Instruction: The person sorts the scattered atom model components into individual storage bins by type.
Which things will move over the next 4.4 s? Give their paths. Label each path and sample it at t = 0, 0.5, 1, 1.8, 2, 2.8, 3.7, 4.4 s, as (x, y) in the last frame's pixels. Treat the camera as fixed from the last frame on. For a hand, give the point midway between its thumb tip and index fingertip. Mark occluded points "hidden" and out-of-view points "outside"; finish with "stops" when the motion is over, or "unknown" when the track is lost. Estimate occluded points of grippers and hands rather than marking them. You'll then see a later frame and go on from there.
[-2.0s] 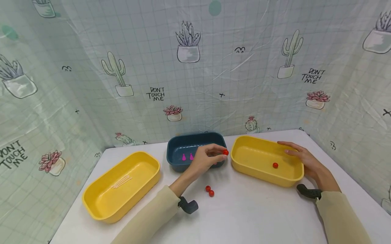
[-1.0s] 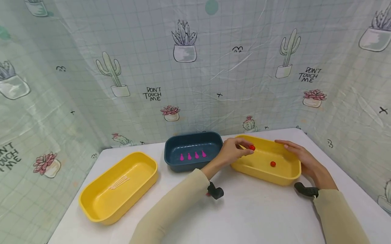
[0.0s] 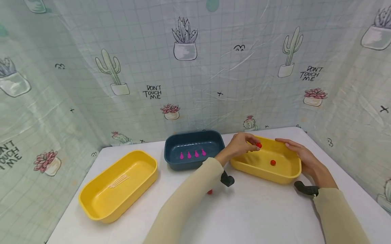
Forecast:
small red atom ball: (259, 145) (263, 152) (264, 159) (285, 161) stops
left hand: (259, 147) (263, 153) (264, 160) (263, 159) (261, 156) (251, 147) (234, 154) (209, 169)

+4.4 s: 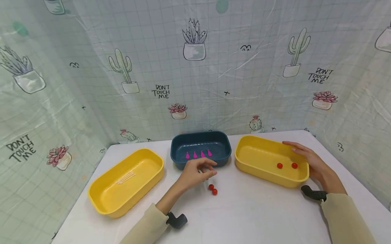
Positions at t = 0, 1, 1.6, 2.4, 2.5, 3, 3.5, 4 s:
left hand: (215, 169) (209, 181) (209, 185) (210, 187) (210, 187) (209, 186) (209, 183) (208, 183)

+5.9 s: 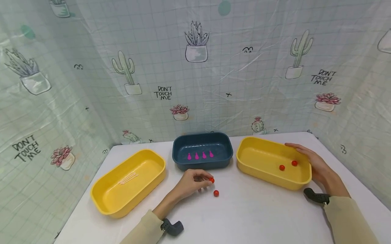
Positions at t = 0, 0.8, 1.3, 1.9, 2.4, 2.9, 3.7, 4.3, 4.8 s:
small red atom ball: (212, 180) (223, 172) (236, 159) (249, 150) (257, 152) (265, 151) (268, 150) (270, 152) (271, 156)
left hand: (211, 182) (223, 173) (235, 160) (249, 151) (258, 153) (265, 153) (268, 152) (270, 154) (271, 157)

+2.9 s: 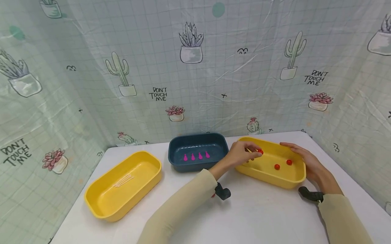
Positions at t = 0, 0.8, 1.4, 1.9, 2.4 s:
small red atom ball: (260, 152) (263, 151) (265, 153) (266, 157) (265, 160)
left hand: (261, 153) (264, 152) (265, 154) (266, 157) (265, 161)

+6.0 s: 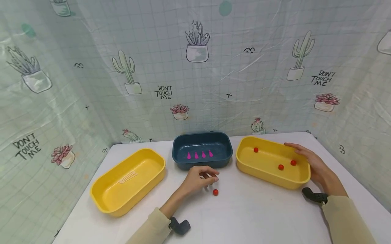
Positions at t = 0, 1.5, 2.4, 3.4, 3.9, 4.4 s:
left hand: (217, 178) (216, 189) (217, 192) (215, 190) stops

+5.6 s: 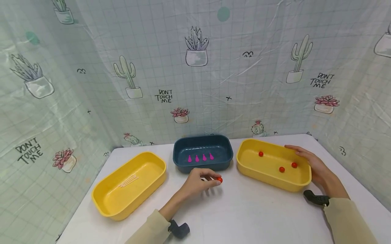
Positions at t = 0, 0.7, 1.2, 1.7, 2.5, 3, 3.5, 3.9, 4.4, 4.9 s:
small red atom ball: (220, 180) (231, 166) (236, 157) (246, 153) (261, 152) (266, 156) (270, 157) (273, 157) (274, 160) (272, 163)
left hand: (220, 181) (230, 166) (236, 158) (246, 154) (261, 154) (268, 156) (270, 158) (273, 159) (274, 161) (272, 165)

